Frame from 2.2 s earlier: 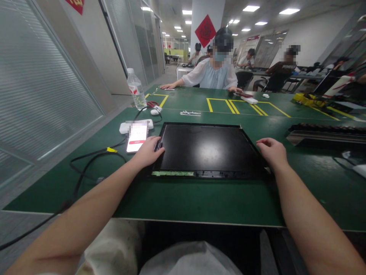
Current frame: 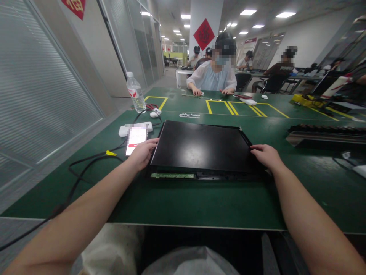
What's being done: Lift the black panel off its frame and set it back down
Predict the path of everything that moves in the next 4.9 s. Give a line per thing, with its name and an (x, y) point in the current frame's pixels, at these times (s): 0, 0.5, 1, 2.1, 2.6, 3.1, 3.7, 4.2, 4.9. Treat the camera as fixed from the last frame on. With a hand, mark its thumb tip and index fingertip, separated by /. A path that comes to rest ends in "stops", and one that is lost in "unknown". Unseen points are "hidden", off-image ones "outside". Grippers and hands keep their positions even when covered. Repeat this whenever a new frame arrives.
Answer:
flat black panel: (204, 145) (204, 142) (212, 136) hidden hidden (258, 121) (218, 134) (198, 137) (197, 140)
left hand: (162, 147)/(166, 139) (165, 143)/(165, 135) (152, 133)/(155, 129) (171, 156)/(171, 146) (170, 156)/(171, 148) (167, 145)/(167, 138) (153, 136)/(160, 132) (147, 135)/(153, 125) (150, 145)/(157, 130)
right hand: (252, 151)/(248, 149) (250, 149)/(250, 145) (266, 140)/(263, 136) unknown

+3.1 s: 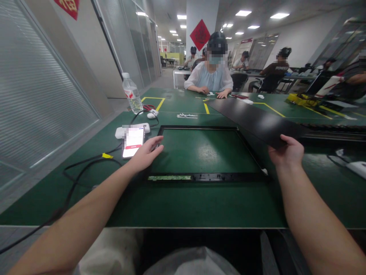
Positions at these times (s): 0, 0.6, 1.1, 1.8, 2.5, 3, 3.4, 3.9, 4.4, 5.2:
flat black panel: (255, 121) (216, 134) (196, 138) (195, 141) (200, 145) (202, 147) stops
left hand: (165, 147)/(165, 139) (151, 137)/(158, 133) (145, 136)/(150, 126) (148, 147)/(155, 131) (163, 150)/(162, 136) (164, 152)/(164, 139) (165, 153)/(163, 141) (166, 152)/(163, 141) (162, 146)/(163, 138) (161, 149)/(164, 139)
right hand: (279, 137)/(284, 132) (267, 140)/(264, 135) (251, 145)/(245, 138) (253, 143)/(251, 137) (255, 141)/(251, 140) (255, 141)/(252, 140) (253, 141)/(250, 142) (252, 142)/(250, 143) (251, 146)/(249, 145) (252, 146)/(249, 145)

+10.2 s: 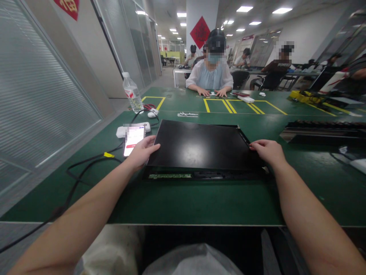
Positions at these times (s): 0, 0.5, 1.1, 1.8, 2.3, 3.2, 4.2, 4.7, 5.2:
left hand: (162, 146)/(160, 137) (163, 150)/(163, 146) (161, 151)/(161, 146) (161, 152)/(161, 147) (161, 152)/(161, 147) (161, 152)/(160, 147) (159, 151)/(161, 143) (154, 152)/(160, 141) (158, 145)/(157, 136)

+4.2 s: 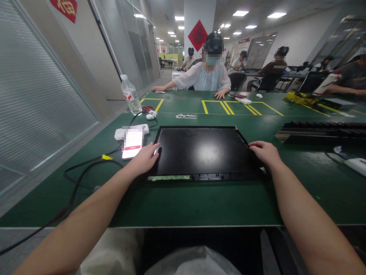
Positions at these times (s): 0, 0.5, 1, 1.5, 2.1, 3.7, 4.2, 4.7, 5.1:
flat black panel: (202, 150) (203, 150) (202, 147) (202, 146) (201, 146) (206, 135) (262, 121) (274, 130) (274, 130)
left hand: (158, 153)/(159, 145) (153, 154)/(159, 143) (156, 147)/(156, 137) (158, 145)/(155, 137) (158, 145)/(157, 137) (142, 131)/(149, 128) (159, 142)/(161, 137) (167, 184)/(179, 163) (170, 188)/(184, 175)
right hand: (251, 147)/(248, 147) (250, 149)/(246, 147) (248, 149)/(247, 148) (250, 148)/(247, 147) (250, 147)/(247, 146) (266, 139)/(264, 135) (277, 135)/(289, 133) (281, 136)/(292, 136) (277, 137)/(289, 138)

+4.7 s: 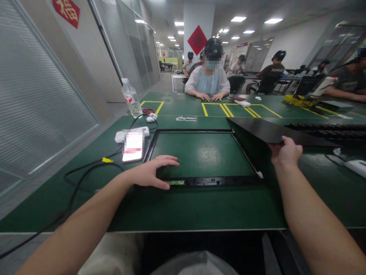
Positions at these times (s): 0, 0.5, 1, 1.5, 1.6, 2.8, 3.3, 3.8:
flat black panel: (273, 132) (274, 132) (261, 128) (248, 125) (243, 124) (195, 141) (189, 142) (194, 145)
left hand: (168, 187)/(179, 166) (170, 191)/(184, 178) (173, 171)/(178, 163) (168, 157)/(168, 150) (164, 150)/(163, 143) (142, 139)/(142, 134) (141, 139)/(143, 131) (150, 144)/(151, 136)

